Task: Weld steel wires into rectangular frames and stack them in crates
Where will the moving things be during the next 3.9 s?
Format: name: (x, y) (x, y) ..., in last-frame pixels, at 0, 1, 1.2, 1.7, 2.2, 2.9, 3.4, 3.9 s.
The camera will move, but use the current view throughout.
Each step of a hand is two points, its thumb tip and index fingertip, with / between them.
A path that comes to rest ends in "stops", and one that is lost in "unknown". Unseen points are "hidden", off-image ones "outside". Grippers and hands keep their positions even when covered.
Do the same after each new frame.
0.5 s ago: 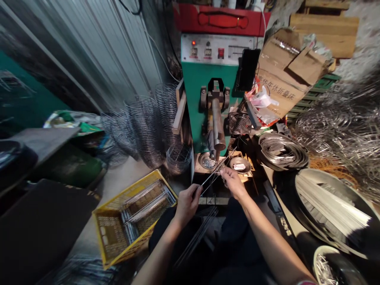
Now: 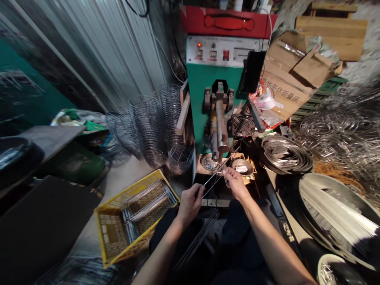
rectangular steel wire frame: (216, 177) (213, 174) (212, 175) (218, 168) (216, 167) (196, 187) (97, 221) hidden
left hand: (204, 188)/(205, 193) (201, 183)/(203, 188) (202, 183)/(203, 189) (207, 180)/(209, 185) (209, 178)/(210, 184) (199, 198)/(198, 205) (77, 231)/(85, 236) unknown
right hand: (223, 170)/(226, 177) (219, 166)/(222, 173) (219, 166)/(223, 173) (225, 164)/(229, 171) (224, 162)/(227, 168) (244, 194)/(247, 196) (255, 203)/(258, 202) (254, 203)/(258, 201)

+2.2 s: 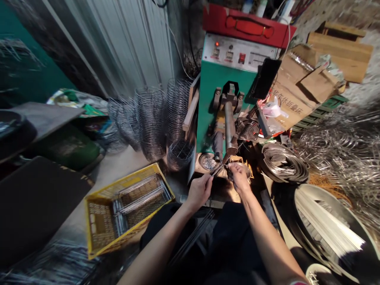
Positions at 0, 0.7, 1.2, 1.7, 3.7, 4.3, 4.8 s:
rectangular steel wire frame: (220, 168) (199, 186) (92, 209) hidden hidden hidden hidden
rectangular steel wire frame: hidden hidden hidden hidden (265, 238) (253, 261) (235, 236)
left hand: (212, 178)/(213, 184) (201, 197)/(199, 204) (70, 218)/(78, 224) unknown
right hand: (228, 164)/(230, 170) (245, 197)/(247, 200) (253, 208)/(255, 207) (252, 208)/(255, 206) (325, 239)/(325, 236) (333, 248)/(333, 246) (332, 236)/(325, 228)

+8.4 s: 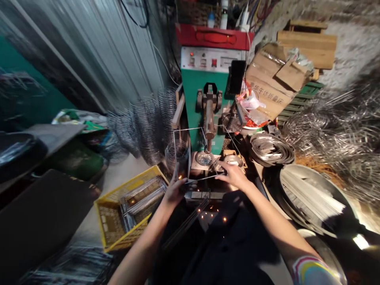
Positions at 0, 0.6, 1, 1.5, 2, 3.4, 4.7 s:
rectangular steel wire frame: (208, 152) (203, 136) (201, 136) (202, 142) (217, 206) (212, 171) (205, 167)
straight steel wire rod: (208, 150) (202, 135) (201, 135) (202, 142) (218, 206) hidden hidden
left hand: (188, 181)/(185, 167) (183, 157)/(177, 148) (183, 155)/(180, 146) (183, 168)/(178, 156) (163, 169)/(176, 168) (212, 167)/(208, 165) (195, 172)/(193, 179)
right hand: (217, 178)/(216, 161) (213, 152)/(212, 143) (211, 152)/(212, 145) (233, 149)/(231, 152) (267, 222)/(262, 222) (307, 244)/(308, 244) (211, 163)/(213, 169)

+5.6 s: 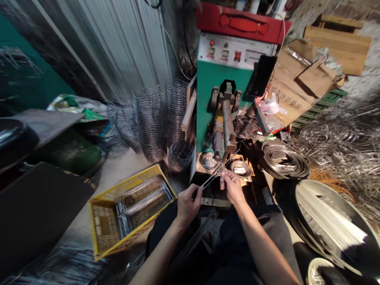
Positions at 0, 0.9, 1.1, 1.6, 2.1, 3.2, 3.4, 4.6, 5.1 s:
rectangular steel wire frame: (216, 173) (216, 167) (215, 169) (219, 169) (221, 170) (103, 207) (115, 214) hidden hidden
rectangular steel wire frame: hidden hidden hidden hidden hidden hidden hidden (211, 205) (259, 212)
left hand: (202, 188)/(201, 195) (204, 182)/(203, 189) (204, 181)/(203, 187) (208, 176)/(207, 183) (210, 173)/(208, 180) (98, 215)/(104, 216) (126, 215)/(122, 215) (190, 213)/(185, 216) (231, 217)/(235, 204)
right hand: (222, 172)/(223, 178) (223, 167)/(224, 174) (223, 166)/(223, 172) (228, 164)/(228, 171) (229, 167)/(228, 174) (215, 243)/(218, 248) (216, 241)/(217, 246) (314, 215)/(321, 221) (326, 227)/(338, 238)

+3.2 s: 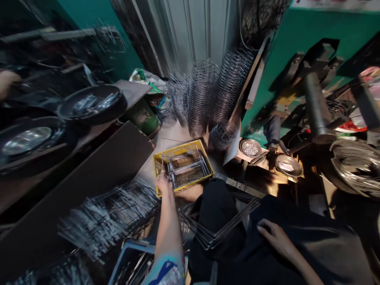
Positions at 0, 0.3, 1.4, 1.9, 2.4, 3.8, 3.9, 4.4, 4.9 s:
rectangular steel wire frame: (166, 162) (172, 170) hidden hidden hidden hidden hidden hidden hidden
rectangular steel wire frame: hidden hidden (260, 191) (338, 221) hidden (313, 234) (312, 233) (313, 231) (316, 237)
straight steel wire rod: hidden hidden hidden hidden hidden (318, 233) (316, 231) (314, 229) (292, 227)
left hand: (164, 167)/(167, 169) (179, 174)/(176, 173) (241, 191)/(234, 191) (305, 213)/(306, 201) unknown
right hand: (257, 226)/(258, 231) (258, 224)/(258, 229) outside outside outside outside/(319, 241) outside/(316, 240) outside/(314, 239) outside/(299, 243)

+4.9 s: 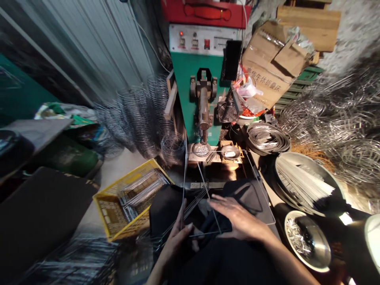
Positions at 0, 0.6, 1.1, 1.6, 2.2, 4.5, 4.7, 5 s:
rectangular steel wire frame: (224, 192) (217, 188) (216, 183) (213, 182) (202, 130) hidden (210, 156) (210, 162)
straight steel wire rod: (207, 192) (217, 188) (216, 184) (215, 182) (200, 129) hidden hidden hidden
left hand: (193, 223)/(188, 204) (185, 228)/(176, 206) (185, 224)/(175, 203) (185, 222)/(173, 203) (180, 152)/(178, 142) unknown
right hand: (221, 237)/(211, 201) (230, 231)/(218, 198) (231, 226)/(216, 194) (228, 222)/(216, 192) (212, 150)/(211, 137) (299, 221)/(301, 221) unknown

